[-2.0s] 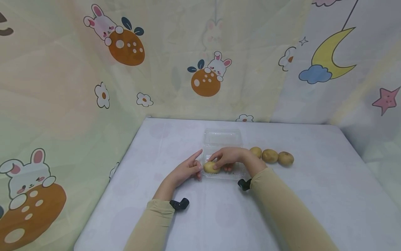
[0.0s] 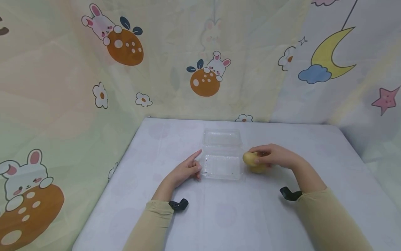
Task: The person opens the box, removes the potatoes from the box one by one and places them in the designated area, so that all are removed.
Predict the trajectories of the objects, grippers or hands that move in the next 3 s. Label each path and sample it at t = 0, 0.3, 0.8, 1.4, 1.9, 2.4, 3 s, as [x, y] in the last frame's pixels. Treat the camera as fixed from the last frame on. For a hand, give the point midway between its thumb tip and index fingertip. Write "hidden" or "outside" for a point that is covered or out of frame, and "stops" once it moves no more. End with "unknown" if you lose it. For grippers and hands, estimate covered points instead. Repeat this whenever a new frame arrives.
pale yellow potato: [251, 159] [261, 161] [275, 165] [275, 169] [276, 172] stops
right hand: [254, 158] [266, 159] [279, 164] [280, 168] [280, 170] stops

